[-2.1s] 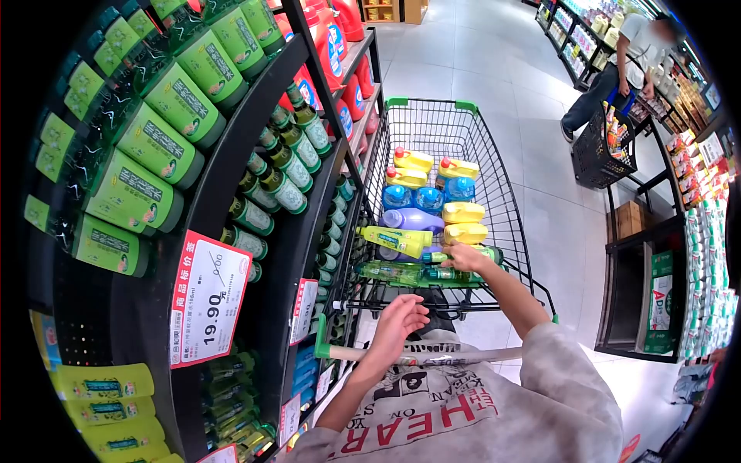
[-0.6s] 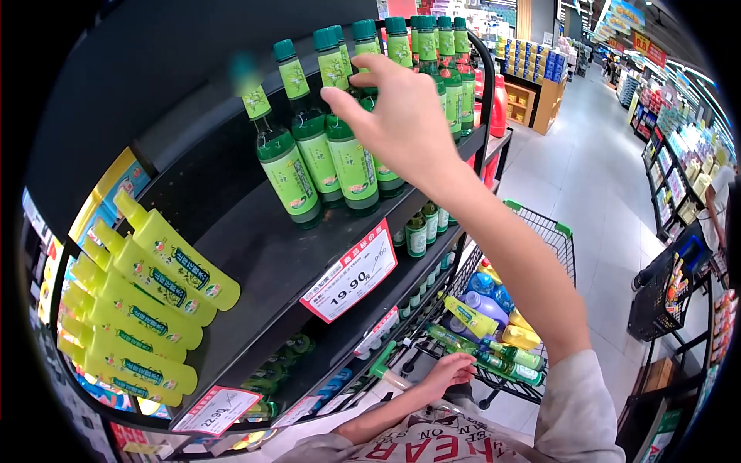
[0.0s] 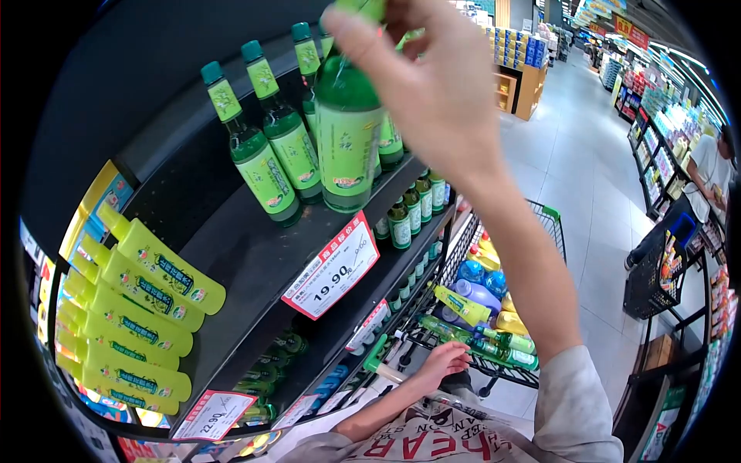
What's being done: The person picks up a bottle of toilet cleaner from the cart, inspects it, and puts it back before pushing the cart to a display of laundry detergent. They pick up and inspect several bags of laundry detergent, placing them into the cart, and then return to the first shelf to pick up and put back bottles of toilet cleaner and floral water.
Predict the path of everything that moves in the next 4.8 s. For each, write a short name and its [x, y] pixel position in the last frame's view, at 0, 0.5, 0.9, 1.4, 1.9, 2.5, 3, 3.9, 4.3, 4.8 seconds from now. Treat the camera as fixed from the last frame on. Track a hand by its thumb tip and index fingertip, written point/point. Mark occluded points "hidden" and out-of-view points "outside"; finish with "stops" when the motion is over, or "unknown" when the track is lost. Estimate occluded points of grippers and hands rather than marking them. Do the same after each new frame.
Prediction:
green floral water bottle with light green label: [348, 122] [470, 313] [465, 334] [465, 335] [467, 334] [484, 329] [482, 331] [525, 299] [518, 323] [516, 323]
left hand: [461, 350]/[467, 350] [455, 338]/[472, 344] [453, 336]/[473, 347] [454, 335]/[473, 347] [454, 335]/[472, 346] [456, 337]/[471, 336] [460, 343]/[473, 340] stops
right hand: [330, 26]/[354, 16] [482, 266]/[477, 263] [478, 291]/[474, 289] [479, 294]/[476, 289] [481, 293]/[477, 288] [502, 291]/[484, 293] [504, 292]/[482, 291] [515, 297]/[515, 289] [503, 324]/[504, 318] [499, 328]/[501, 320]

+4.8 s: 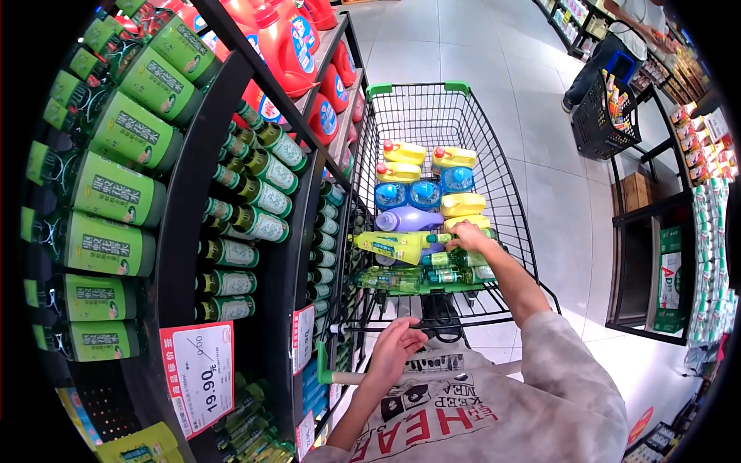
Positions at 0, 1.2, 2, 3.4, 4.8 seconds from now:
black wire shopping cart with green corners: [433, 207] [436, 195] [445, 132] [431, 43] [360, 19]
green floral water bottle with light green label: [465, 237] [259, 7] stops
left hand: [402, 323]/[414, 322] [401, 332]/[398, 332] [434, 214]/[424, 219] [450, 41]/[433, 56] outside
right hand: [449, 248]/[448, 236] [538, 330]/[535, 328] [558, 210]/[556, 204] [523, 47]/[545, 44] outside

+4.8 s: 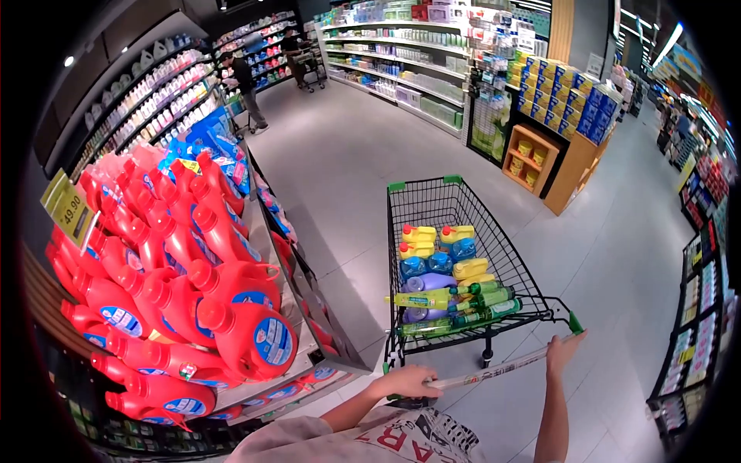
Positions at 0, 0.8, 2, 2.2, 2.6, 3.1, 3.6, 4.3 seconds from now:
black wire shopping cart with green corners: [443, 271] [417, 179] [352, 124] [341, 120] [325, 112] [310, 102] [291, 101] [261, 109]
left hand: [442, 395]/[434, 383] [429, 263]/[423, 265] [357, 157]/[355, 167] [347, 151]/[345, 160] [333, 137]/[329, 144] [324, 121]/[320, 128] [310, 111]/[307, 118] [286, 109]/[282, 115]
right hand: [558, 339]/[588, 329] [520, 219]/[542, 210] [422, 135]/[439, 127] [407, 124]/[422, 115] [386, 114]/[397, 104] [357, 98]/[366, 89] [332, 92]/[338, 83] [298, 94]/[301, 86]

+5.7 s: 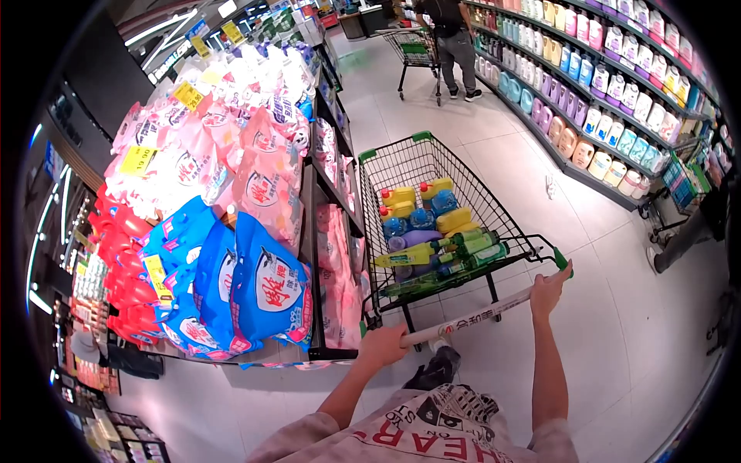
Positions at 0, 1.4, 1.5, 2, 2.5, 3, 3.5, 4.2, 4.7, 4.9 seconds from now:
black wire shopping cart with green corners: [428, 227] [347, 145] [345, 145] [339, 149] [351, 149] [392, 124] stops
blue laundry detergent bag: [270, 284] [270, 284] [270, 284] [275, 298] [251, 229] [296, 151] [343, 120] [339, 140] [346, 128] [349, 116]
left hand: [407, 348]/[401, 338] [321, 253]/[314, 249] [317, 283]/[314, 289] [263, 333]/[265, 343] [219, 275]/[223, 276] [240, 160]/[241, 161] [318, 145]/[320, 148] [345, 185]/[337, 185] [348, 180]/[332, 179] [364, 166]/[342, 164]
right hand: [542, 279]/[571, 262] [338, 234]/[329, 221] [335, 232]/[326, 219] [336, 228]/[326, 221] [345, 237]/[337, 232] [356, 209]/[343, 204] [390, 150]/[378, 155] [382, 164]/[376, 163] [383, 157]/[380, 156] [383, 156]/[383, 150]

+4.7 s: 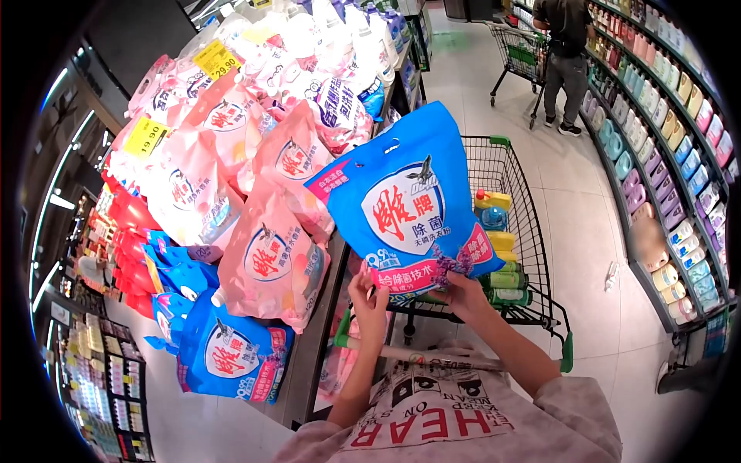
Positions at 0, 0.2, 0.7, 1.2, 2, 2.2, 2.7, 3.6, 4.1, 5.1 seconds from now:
blue laundry detergent bag: [405, 211] [416, 201] [347, 262] [365, 264] [382, 234] [413, 178] [494, 173] [487, 201] [466, 197] [476, 206]
left hand: [385, 288]/[365, 270] [410, 296]/[382, 267] [359, 288]/[377, 277] [362, 281]/[380, 271] [342, 287]/[363, 280] [352, 290]/[357, 286] [390, 313]/[386, 306] [391, 315]/[385, 304] [350, 312]/[344, 304] [257, 283]/[257, 284]
right hand: [446, 274]/[443, 259] [445, 279]/[451, 257] [427, 310]/[412, 305] [475, 257]/[473, 253] [436, 154]/[432, 150] [447, 130]/[451, 130] [512, 150]/[512, 155] [508, 222]/[514, 221] [470, 237]/[485, 212] [395, 314]/[389, 305]

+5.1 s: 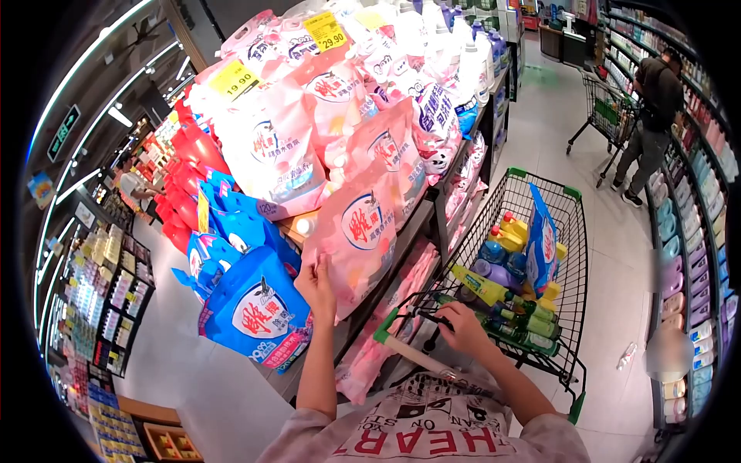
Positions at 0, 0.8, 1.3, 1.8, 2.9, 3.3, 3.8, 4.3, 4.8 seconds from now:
pink laundry detergent bag with spout: [354, 234] [442, 235] [456, 218] [468, 217] [401, 268] [414, 269] [415, 270] [438, 251] [490, 195]
left hand: [323, 257]/[320, 257] [368, 238]/[376, 218] [406, 313]/[403, 293] [439, 330]/[406, 295] [404, 290]/[416, 278] [416, 289]/[429, 277] [412, 295]/[426, 282] [412, 301]/[427, 287] [416, 321]/[414, 318]
right hand: [442, 326]/[440, 317] [466, 342]/[456, 314] [471, 337]/[472, 309] [466, 328]/[464, 318] [495, 279]/[496, 271] [436, 184]/[448, 167] [414, 194]/[438, 190] [443, 172]/[474, 173] [485, 128]/[497, 137]

